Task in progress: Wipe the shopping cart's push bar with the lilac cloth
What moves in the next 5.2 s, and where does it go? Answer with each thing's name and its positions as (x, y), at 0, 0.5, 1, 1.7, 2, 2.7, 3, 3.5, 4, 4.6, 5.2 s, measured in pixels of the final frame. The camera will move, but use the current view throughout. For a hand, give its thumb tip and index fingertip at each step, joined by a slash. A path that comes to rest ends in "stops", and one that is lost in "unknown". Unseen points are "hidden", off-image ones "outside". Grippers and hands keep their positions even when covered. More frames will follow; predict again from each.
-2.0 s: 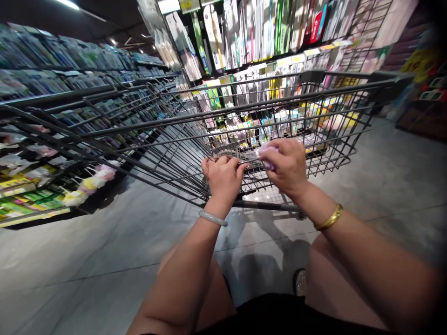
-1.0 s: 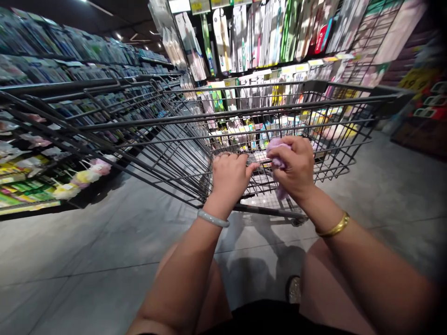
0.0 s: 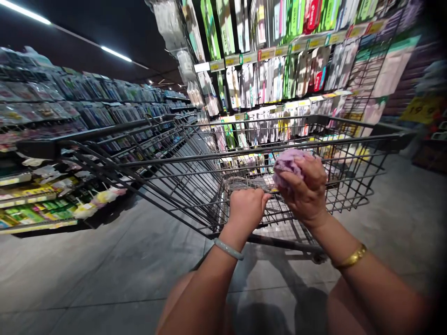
lilac cloth: (289, 167) (300, 167) (299, 178) (307, 179) (301, 179) (318, 172) (295, 180) (304, 178) (317, 177) (322, 176) (305, 180)
right hand: (279, 183)/(280, 173) (291, 184)/(290, 175) (292, 187)/(290, 179) (303, 183)/(300, 175) (297, 184)/(295, 176) (308, 177)/(308, 169) (295, 185)/(292, 178) (301, 184)/(299, 176) (307, 181)/(307, 173) (310, 178)/(311, 170) (302, 183)/(302, 174)

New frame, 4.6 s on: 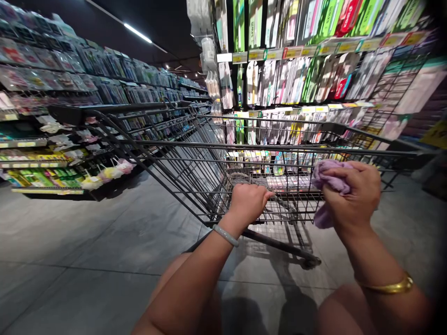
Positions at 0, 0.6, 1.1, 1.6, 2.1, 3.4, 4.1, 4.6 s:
lilac cloth: (330, 181) (312, 184) (321, 183) (332, 180) (342, 178) (333, 181) (346, 179) (350, 178)
right hand: (317, 183)/(320, 175) (308, 186)/(310, 178) (313, 184)/(315, 175) (323, 181)/(327, 171) (333, 178)/(337, 168) (324, 181)/(330, 173) (337, 179)/(342, 170) (341, 178)/(348, 169)

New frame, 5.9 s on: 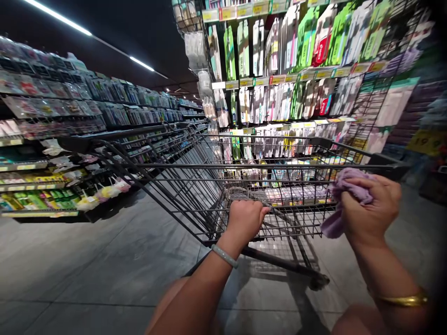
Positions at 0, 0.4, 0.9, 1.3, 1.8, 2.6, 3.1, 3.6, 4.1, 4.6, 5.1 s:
lilac cloth: (350, 191) (353, 190) (353, 190) (346, 192) (337, 195) (330, 197) (302, 202) (281, 210) (271, 216) (269, 218) (264, 220)
left hand: (267, 208)/(257, 213) (268, 208)/(257, 213) (268, 209)/(257, 214) (268, 209)/(257, 214) (268, 209)/(257, 214) (267, 209)/(257, 213) (267, 209)/(257, 214) (266, 209)/(257, 213) (263, 209)/(257, 212) (259, 211)/(256, 213) (257, 213)/(255, 213)
right hand: (340, 189)/(347, 180) (345, 191)/(350, 178) (346, 190)/(353, 178) (338, 192)/(344, 181) (333, 194)/(338, 184) (320, 197)/(324, 190) (299, 209)/(297, 201) (287, 216)/(280, 208) (277, 222)/(270, 215) (271, 227)/(264, 218) (264, 230)/(258, 223)

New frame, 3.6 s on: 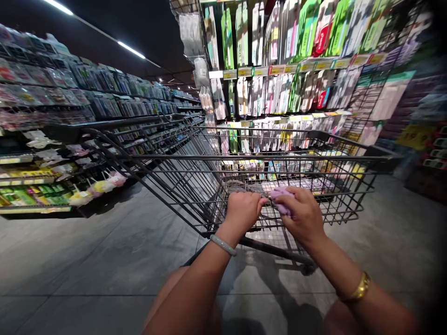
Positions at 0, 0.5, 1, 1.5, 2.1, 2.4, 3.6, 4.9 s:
lilac cloth: (280, 200) (270, 206) (268, 208) (263, 210) (260, 212) (261, 211) (263, 210) (280, 201)
left hand: (265, 199)/(256, 204) (262, 200)/(256, 203) (259, 202)/(255, 204) (256, 204)/(254, 204) (257, 202)/(253, 204) stops
right hand: (286, 206)/(279, 199) (276, 212)/(269, 206) (270, 217)/(263, 208) (263, 220)/(257, 214) (260, 222)/(256, 221) (261, 220)/(255, 217) (267, 216)/(261, 211) (286, 208)/(279, 203)

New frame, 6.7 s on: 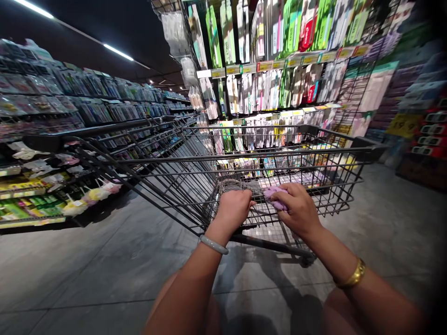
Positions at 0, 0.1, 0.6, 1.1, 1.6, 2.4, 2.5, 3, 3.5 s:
lilac cloth: (275, 196) (278, 196) (289, 190) (295, 187) (290, 193) (274, 197) (273, 198) (273, 190) (268, 199)
left hand: (255, 202)/(246, 201) (255, 202)/(246, 201) (255, 202)/(246, 201) (253, 203)/(243, 202) (250, 208)/(240, 208) (239, 215)/(228, 215) (238, 217)/(227, 217) (221, 214)/(213, 213) (232, 203)/(227, 202)
right hand: (279, 203)/(272, 198) (283, 200)/(276, 196) (289, 194)/(285, 190) (294, 193)/(288, 188) (291, 202)/(285, 195) (272, 207)/(271, 206) (271, 208)/(269, 206) (270, 204)/(267, 199) (273, 208)/(266, 203)

